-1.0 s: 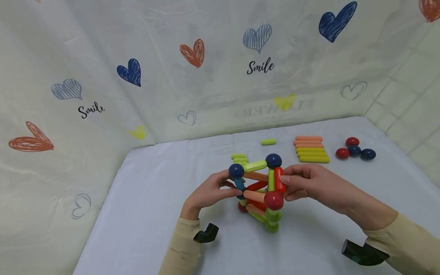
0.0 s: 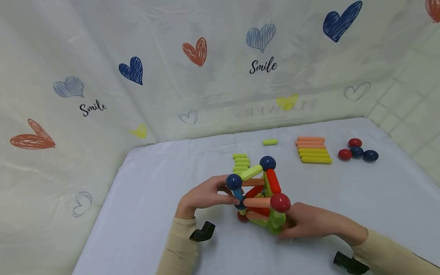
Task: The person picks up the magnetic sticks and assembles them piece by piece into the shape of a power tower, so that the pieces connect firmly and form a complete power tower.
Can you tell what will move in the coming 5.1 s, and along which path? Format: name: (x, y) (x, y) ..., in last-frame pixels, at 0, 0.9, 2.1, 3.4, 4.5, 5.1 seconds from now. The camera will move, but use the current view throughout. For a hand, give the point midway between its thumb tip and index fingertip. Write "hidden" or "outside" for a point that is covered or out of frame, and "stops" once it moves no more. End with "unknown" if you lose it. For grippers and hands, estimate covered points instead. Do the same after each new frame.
magnetic stick-and-ball tower: (260, 197) (247, 198) (247, 198) (246, 191) stops
short red magnetic stick: (273, 181) (246, 172) (246, 172) (241, 164) stops
short lime-green magnetic stick: (240, 169) hidden hidden (263, 174) (259, 175) (259, 175)
left hand: (246, 198) (230, 179) (236, 180) (236, 186) stops
right hand: (278, 225) (254, 178) unknown

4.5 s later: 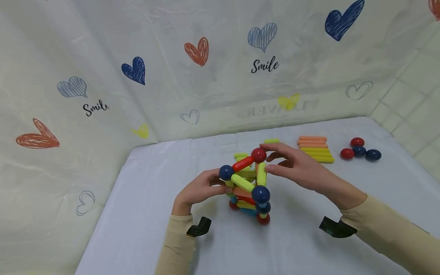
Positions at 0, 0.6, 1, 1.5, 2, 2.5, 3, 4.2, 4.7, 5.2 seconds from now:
short red magnetic stick: (243, 163) (243, 164) (243, 163) (243, 165) (243, 165) (241, 164) (232, 172) (234, 171) (233, 171) (232, 168)
short lime-green magnetic stick: (261, 174) (261, 174) (261, 175) (260, 174) (260, 172) (260, 171) (252, 170) (253, 170) (252, 170) (251, 172)
left hand: (239, 185) (237, 185) (237, 156) (257, 149) (254, 149) (233, 183) (232, 180) (229, 167) (230, 190) (225, 183)
right hand: (269, 158) (272, 164) (270, 181) (268, 178) (268, 176) (273, 215) (273, 192) unknown

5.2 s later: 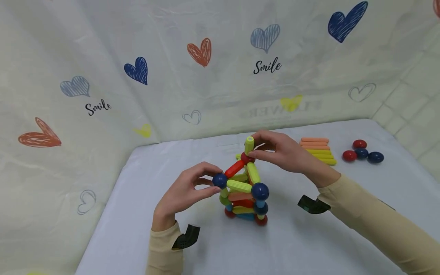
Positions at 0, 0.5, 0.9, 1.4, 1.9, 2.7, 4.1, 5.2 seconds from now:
short lime-green magnetic stick: hidden hidden hidden hidden (271, 179) (263, 181) stops
short lime-green magnetic stick: (274, 143) (274, 143) (274, 143) (274, 143) (274, 143) (274, 143) (271, 144) (278, 230)
right hand: (255, 152) (258, 143) (254, 171) (260, 179) (276, 183) (269, 185) (275, 147) (282, 230)

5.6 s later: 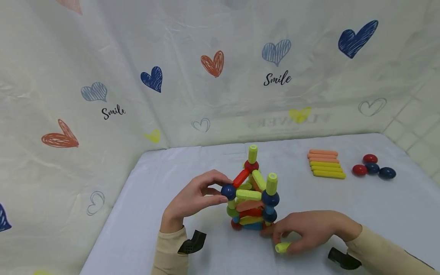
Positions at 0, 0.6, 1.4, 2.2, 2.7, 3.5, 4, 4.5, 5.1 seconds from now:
short red magnetic stick: (241, 178) (246, 177) (248, 181) (255, 189) stops
short lime-green magnetic stick: (259, 180) (253, 164) (250, 166) (248, 172) stops
short lime-green magnetic stick: (252, 154) (233, 152) (230, 158) (231, 172) stops
short lime-green magnetic stick: (272, 184) (269, 148) (264, 148) (257, 150) stops
short lime-green magnetic stick: (283, 247) (282, 193) (263, 178) (276, 179) stops
red magnetic ball: (360, 170) (360, 170) (360, 170) (360, 170) (357, 170) (355, 171) (343, 165) (279, 135) (258, 134)
left hand: (235, 193) (233, 173) (239, 171) (242, 185) (239, 182) stops
right hand: (287, 249) (287, 196) (268, 180) (282, 181) (336, 162) (362, 177) (345, 167) (286, 135) (263, 134)

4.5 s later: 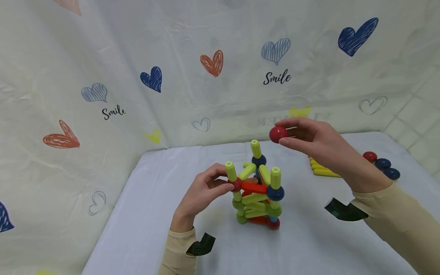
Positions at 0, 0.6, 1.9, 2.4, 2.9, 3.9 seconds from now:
red magnetic ball: (278, 134) (257, 133) stops
dark blue magnetic ball: (392, 174) (392, 174) hidden hidden (361, 184) (280, 162)
right hand: (285, 134) (263, 133) (365, 151) unknown

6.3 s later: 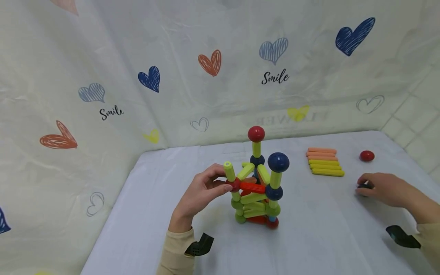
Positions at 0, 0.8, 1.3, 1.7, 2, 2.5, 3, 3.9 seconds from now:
magnetic stick-and-ball tower: (255, 193) (256, 194) (264, 188) (264, 187) (261, 188) (260, 189) stops
short red magnetic stick: (253, 188) (254, 188) (274, 178) (275, 177) (276, 170) (273, 168) (272, 171) (269, 175)
short lime-green magnetic stick: (246, 171) (246, 172) (264, 164) (264, 163) (260, 163) (257, 165) (255, 166) (254, 167)
short lime-green magnetic stick: (230, 171) (230, 173) (262, 181) (264, 181) (271, 180) (274, 182) (275, 186) (277, 182)
short lime-green magnetic stick: (256, 149) (255, 149) (244, 152) (244, 151) (240, 156) (239, 161) (237, 164) (236, 165)
short lime-green magnetic stick: (276, 180) (277, 179) (282, 152) (283, 151) (276, 146) (271, 147) (268, 147) (267, 148)
red magnetic ball: (256, 134) (254, 134) (241, 137) (241, 137) (237, 142) (235, 146) (233, 150) (233, 151)
dark blue magnetic ball: (278, 162) (278, 161) (282, 135) (282, 134) (275, 130) (269, 131) (266, 132) (265, 133)
dark blue magnetic ball: (364, 187) (283, 247) (299, 220) (292, 226) (291, 213) (296, 173) (274, 172) (279, 164)
left hand: (238, 183) (239, 186) (254, 192) (245, 167) (244, 169) (246, 171) stops
right hand: (359, 194) (281, 248) (295, 222) (289, 226) (288, 213) (299, 175) (281, 173) (302, 152)

